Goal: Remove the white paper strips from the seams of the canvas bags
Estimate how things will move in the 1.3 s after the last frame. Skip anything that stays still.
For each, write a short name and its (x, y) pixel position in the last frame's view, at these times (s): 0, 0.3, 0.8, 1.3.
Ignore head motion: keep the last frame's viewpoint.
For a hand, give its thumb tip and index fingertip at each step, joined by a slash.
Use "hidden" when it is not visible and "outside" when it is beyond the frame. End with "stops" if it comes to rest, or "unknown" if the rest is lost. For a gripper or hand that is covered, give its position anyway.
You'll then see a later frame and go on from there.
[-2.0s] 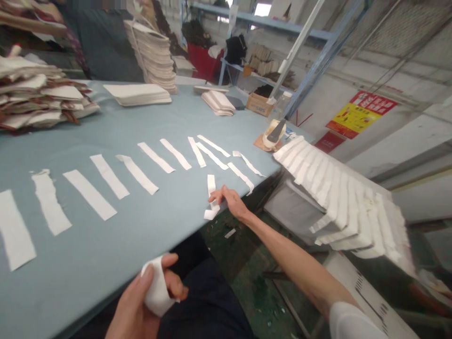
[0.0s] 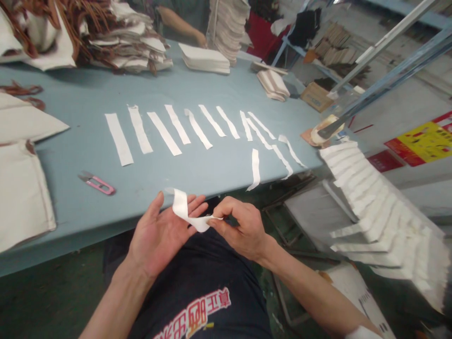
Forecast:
twisted white paper strip: (189, 215) (213, 202) (213, 217) (204, 218)
left hand: (169, 196)/(195, 196) (190, 230)/(202, 270) (210, 222)/(217, 227) (202, 220)/(212, 222)
right hand: (206, 218)/(215, 226) (229, 201)/(235, 210) (213, 221)/(221, 229) (212, 219)/(210, 221)

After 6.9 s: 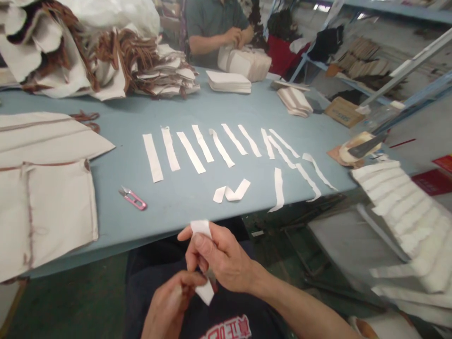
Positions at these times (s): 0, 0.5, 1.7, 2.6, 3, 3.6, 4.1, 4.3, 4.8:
white paper strip: (203, 254) (202, 252) (210, 249) (185, 264) (190, 262) outside (202, 276) (204, 269) (213, 266)
canvas bag with brown lining: (39, 217) (39, 217) (39, 217) (39, 217) outside hidden (183, 273) (191, 261) (201, 260)
left hand: (185, 284)/(205, 289) (179, 246)/(186, 240) (197, 245)/(196, 265) (66, 184)/(65, 178) (69, 170)/(55, 175) outside (161, 249)/(149, 274) (174, 247)/(170, 265) (194, 239)/(194, 249)
right hand: (192, 233)/(177, 245) (194, 251)/(192, 285) (202, 251)/(199, 247) (177, 261)/(187, 271) (182, 261)/(195, 272) (152, 323)/(162, 327) (202, 277)/(204, 284) (208, 268)/(210, 278) (213, 267)/(218, 276)

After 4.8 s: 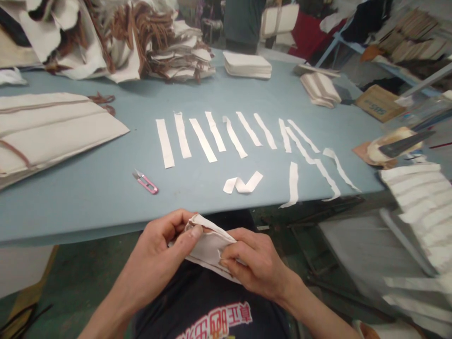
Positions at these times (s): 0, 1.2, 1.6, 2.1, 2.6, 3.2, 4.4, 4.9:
white paper strip: (221, 254) (216, 246) (210, 243) (212, 240) (212, 237) (211, 238) (202, 247) (211, 296)
canvas bag with brown lining: (210, 248) (209, 259) (209, 260) (207, 259) (203, 256) (203, 255) (198, 262) (194, 290)
left hand: (204, 227)/(203, 236) (203, 239)/(208, 255) (195, 238)/(202, 256) (194, 235)/(188, 267) (192, 236)/(195, 259) (196, 244)/(201, 250) (189, 245)/(198, 263) (182, 249)/(200, 256)
right hand: (222, 256)/(225, 265) (208, 242)/(217, 252) (204, 243)/(215, 251) (202, 240)/(212, 248) (200, 235)/(209, 237) (199, 237)/(209, 240) (201, 226)/(202, 237) (181, 270)/(172, 220)

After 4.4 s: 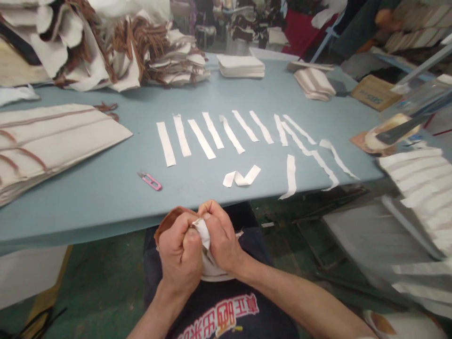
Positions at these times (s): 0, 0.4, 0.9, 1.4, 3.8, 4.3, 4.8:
white paper strip: (203, 231) (210, 261) (203, 290) (196, 281) (199, 327) outside (201, 337)
canvas bag with brown lining: (201, 250) (196, 280) (187, 285) (191, 267) (196, 292) (182, 293) (182, 273)
left hand: (191, 228)/(200, 243) (183, 224)/(200, 231) (175, 229)/(180, 241) (171, 238)/(189, 235) unknown
right hand: (202, 211)/(203, 222) (182, 231)/(173, 196) (181, 245)/(204, 234) (178, 228)/(195, 236) (189, 298)/(213, 264) outside/(210, 302) outside/(236, 292)

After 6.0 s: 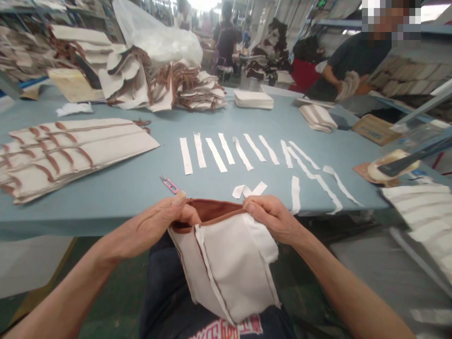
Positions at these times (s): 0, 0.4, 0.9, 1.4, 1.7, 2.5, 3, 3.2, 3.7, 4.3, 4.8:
white paper strip: (263, 239) (256, 231) (245, 224) (252, 224) hidden hidden hidden hidden hidden hidden hidden
canvas bag with brown lining: (226, 261) (224, 262) (222, 256) (226, 252) (222, 262) (222, 261) (233, 251) (232, 251) (234, 251) (234, 253) (233, 249)
left hand: (190, 197)/(194, 242) (212, 237)/(207, 246) (210, 233)/(212, 246) (204, 223)/(194, 238) (205, 226)/(196, 243) (202, 222)/(197, 238) (210, 214)/(206, 229) (210, 217)/(205, 233) (213, 225)/(216, 236) (222, 227)/(212, 243) (212, 208)/(206, 225)
right hand: (243, 204)/(260, 219) (242, 203)/(256, 218) (232, 199)/(242, 211) (232, 201)/(237, 213) (207, 229)/(212, 231) (217, 224)/(217, 228) (223, 214)/(222, 212) (221, 211)/(217, 216) (220, 218)/(218, 223) (230, 215)/(226, 223) (222, 208)/(217, 210)

